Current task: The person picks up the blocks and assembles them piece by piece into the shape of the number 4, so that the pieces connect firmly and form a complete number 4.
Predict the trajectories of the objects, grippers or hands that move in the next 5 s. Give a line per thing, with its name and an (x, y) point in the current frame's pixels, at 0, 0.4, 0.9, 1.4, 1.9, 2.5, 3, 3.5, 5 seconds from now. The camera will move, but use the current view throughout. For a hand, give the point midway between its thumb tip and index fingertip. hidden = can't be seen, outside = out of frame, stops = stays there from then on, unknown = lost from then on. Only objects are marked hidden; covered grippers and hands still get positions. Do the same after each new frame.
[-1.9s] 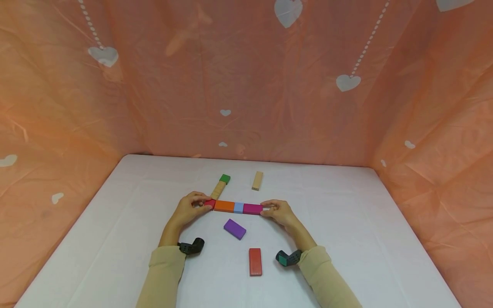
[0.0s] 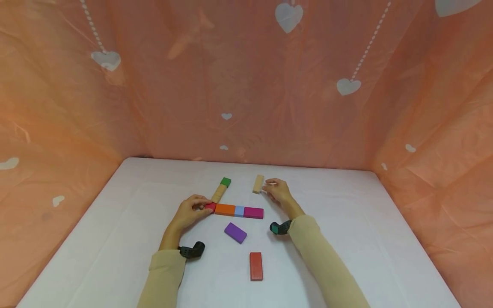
plain wooden block: (258, 184) (259, 183) (258, 183) (258, 183) (257, 184) (256, 186) (253, 188) (250, 190) (245, 192)
right hand: (260, 184) (258, 181) (258, 181) (257, 181) (257, 182) (255, 184) (252, 185) (249, 187) (243, 190)

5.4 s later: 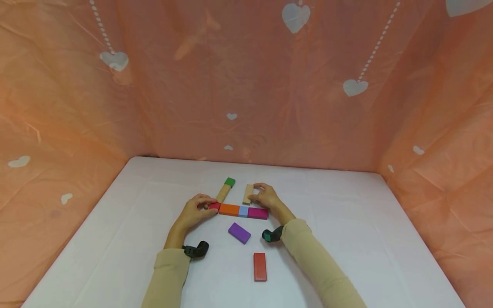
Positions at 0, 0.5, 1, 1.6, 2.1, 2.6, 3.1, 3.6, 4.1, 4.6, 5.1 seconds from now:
right hand: (247, 192) (245, 193) (245, 193) (245, 193) (244, 194) (249, 191) (246, 200) (244, 214) (243, 229) (240, 235) (237, 233)

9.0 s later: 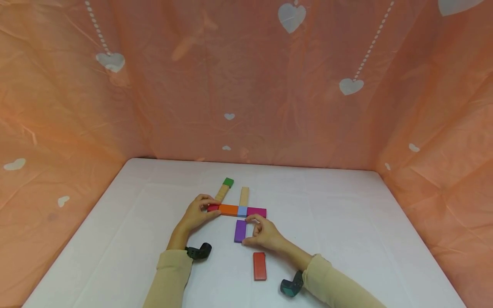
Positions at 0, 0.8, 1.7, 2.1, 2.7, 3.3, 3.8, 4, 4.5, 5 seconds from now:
right hand: (241, 233) (240, 230) (240, 228) (239, 227) (242, 228) (248, 238) (255, 253) (258, 259) (260, 265) (258, 268)

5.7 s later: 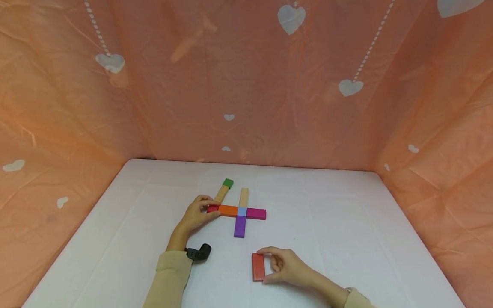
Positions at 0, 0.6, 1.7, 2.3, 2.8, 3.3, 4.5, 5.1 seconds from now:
long red block: (258, 267) (256, 265) (249, 264) (245, 262) (244, 261) (241, 260) (239, 257) (238, 253)
right hand: (255, 268) (254, 266) (247, 264) (243, 264) (241, 263) (238, 261) (237, 260) (235, 256)

